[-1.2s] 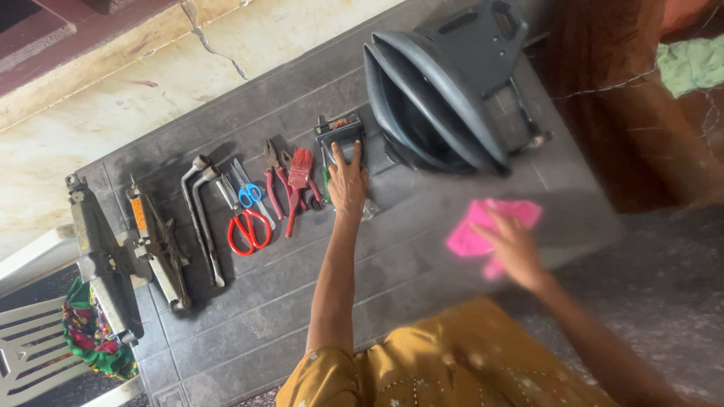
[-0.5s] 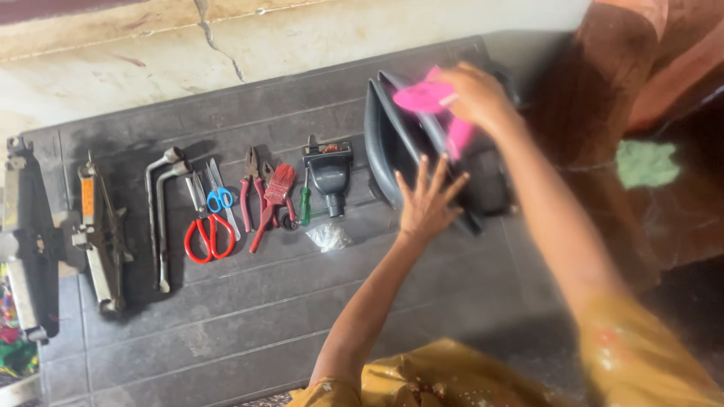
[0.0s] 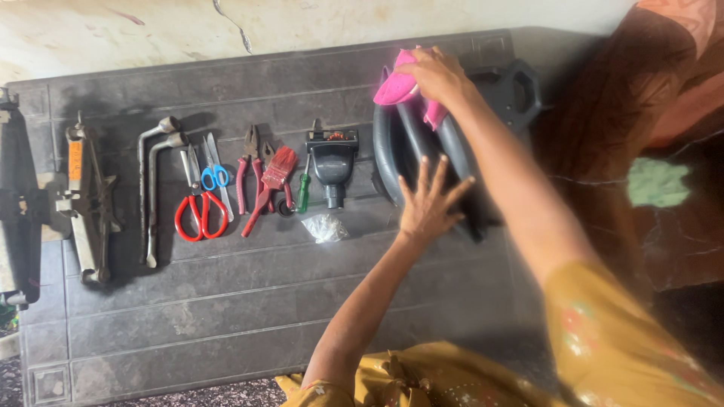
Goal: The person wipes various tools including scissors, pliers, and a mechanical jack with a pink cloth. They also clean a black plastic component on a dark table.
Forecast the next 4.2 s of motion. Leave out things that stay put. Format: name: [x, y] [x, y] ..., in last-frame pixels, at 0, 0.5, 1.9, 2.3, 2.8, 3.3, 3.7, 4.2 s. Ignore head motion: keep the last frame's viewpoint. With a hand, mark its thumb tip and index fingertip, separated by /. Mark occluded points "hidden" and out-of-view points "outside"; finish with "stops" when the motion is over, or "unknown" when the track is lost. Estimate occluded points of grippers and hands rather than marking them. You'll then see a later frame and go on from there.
pink cloth: [407, 85] [424, 85] [473, 230] [463, 234] [402, 82] [403, 115] [405, 169] [447, 230]
right hand: [427, 76]/[396, 71] [424, 87]/[400, 87] [468, 256]/[459, 235] [472, 229]/[453, 217] [393, 104]/[383, 90] [389, 143]/[384, 135] [399, 197]/[387, 186] [445, 261]/[437, 251]

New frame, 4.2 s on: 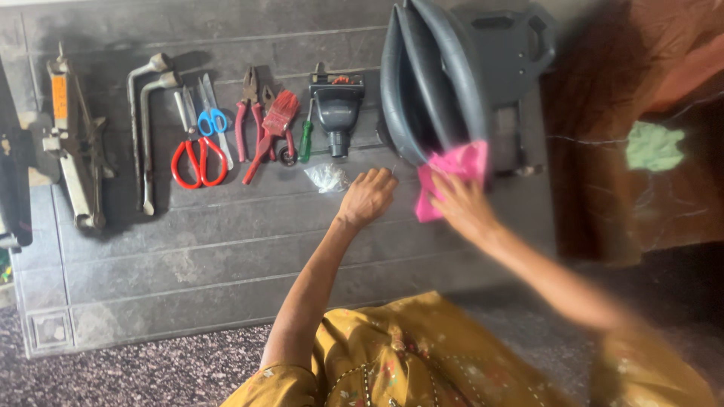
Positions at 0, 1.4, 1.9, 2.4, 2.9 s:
pink cloth: [450, 177] [487, 30] [484, 47] [472, 89] [474, 134]
left hand: [389, 196]/[394, 184] [381, 197]/[376, 150] [360, 192]/[354, 143] [354, 191]/[349, 140] [345, 186]/[338, 138]
right hand: [447, 209]/[439, 199] [467, 36]/[469, 20] [463, 36]/[486, 25] [456, 95]/[466, 75] [458, 154]/[468, 125]

